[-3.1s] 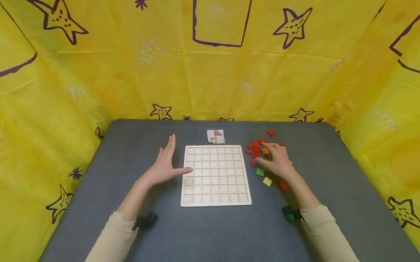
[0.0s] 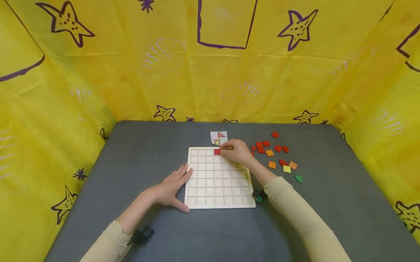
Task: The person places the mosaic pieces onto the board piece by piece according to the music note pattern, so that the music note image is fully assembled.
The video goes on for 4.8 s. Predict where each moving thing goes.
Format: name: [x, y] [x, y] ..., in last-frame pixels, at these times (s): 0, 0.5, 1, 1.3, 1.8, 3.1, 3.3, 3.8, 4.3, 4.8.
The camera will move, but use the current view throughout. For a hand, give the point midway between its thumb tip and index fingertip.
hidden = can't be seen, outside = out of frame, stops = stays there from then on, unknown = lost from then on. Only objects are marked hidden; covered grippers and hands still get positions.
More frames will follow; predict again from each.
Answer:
red triangle tile: [253, 148] [253, 148] [253, 148] [250, 146] [230, 149] [223, 152] stops
right hand: [219, 150] [253, 148] [252, 149] [249, 147] [226, 152] [217, 154] [217, 153] [216, 153] [240, 147] [264, 151]

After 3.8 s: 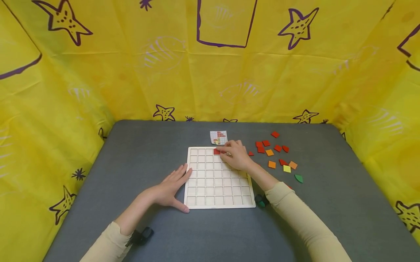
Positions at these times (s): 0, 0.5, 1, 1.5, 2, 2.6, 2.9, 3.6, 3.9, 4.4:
red square tile: [261, 150] [261, 150] [261, 150] [261, 150] [246, 149] [220, 157] stops
right hand: [216, 152] [240, 147] [264, 150] [263, 151] [247, 152] [220, 159] [219, 159] [226, 155] [249, 148] [268, 143]

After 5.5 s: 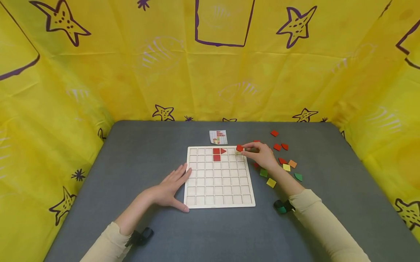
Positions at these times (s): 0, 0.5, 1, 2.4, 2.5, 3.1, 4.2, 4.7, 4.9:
red square tile: [240, 148] [225, 158] stops
red triangle tile: hidden hidden hidden [250, 152] [250, 152] [248, 151] [231, 157] stops
right hand: [240, 151] [226, 158] [235, 151] [249, 154] [248, 154] [245, 152] [230, 159] [242, 150] [255, 147]

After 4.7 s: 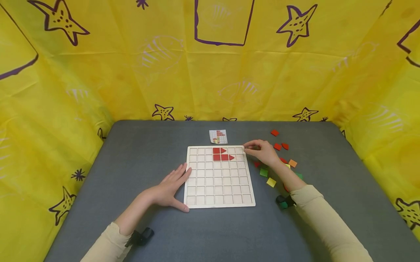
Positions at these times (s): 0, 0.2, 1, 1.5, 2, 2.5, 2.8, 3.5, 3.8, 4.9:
red square tile: [257, 142] [257, 142] [257, 143] [243, 148] [222, 163] [217, 165] stops
red square tile: [278, 146] [278, 146] [278, 146] [278, 146] [278, 146] [278, 146] [278, 146] [278, 146] [277, 146] [242, 154]
right hand: [242, 150] [255, 146] [259, 144] [243, 151] [223, 165] [217, 166] [221, 163] [271, 148] [279, 148] [242, 157]

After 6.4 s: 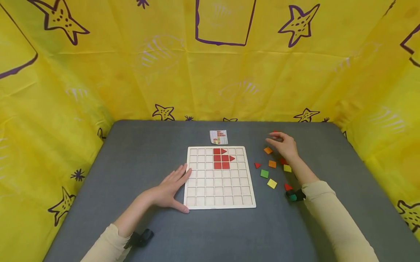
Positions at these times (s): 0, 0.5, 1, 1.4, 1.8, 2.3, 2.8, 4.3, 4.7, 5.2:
red square tile: [275, 133] [275, 133] [273, 134] [260, 141] [243, 159] [234, 165] stops
red triangle tile: [257, 165] [257, 165] [257, 165] [257, 165] hidden hidden hidden [255, 163] [246, 164] [240, 164]
right hand: [267, 137] [277, 135] [275, 136] [260, 143] [243, 162] [234, 166] [233, 166] [253, 166] [243, 166] [240, 167]

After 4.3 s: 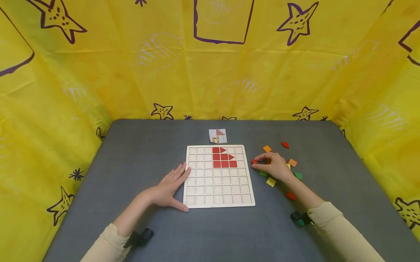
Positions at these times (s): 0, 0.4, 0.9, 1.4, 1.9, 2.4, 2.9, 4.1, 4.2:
red triangle tile: [255, 162] [245, 163] [240, 163] [240, 164] [240, 164] [240, 164] hidden hidden hidden
orange square tile: hidden hidden hidden hidden [271, 162] [268, 160] [241, 164] [217, 172] [217, 172]
right hand: [252, 164] [242, 165] [239, 165] [247, 160] [272, 162] [270, 163] [242, 167] [226, 170] [233, 169]

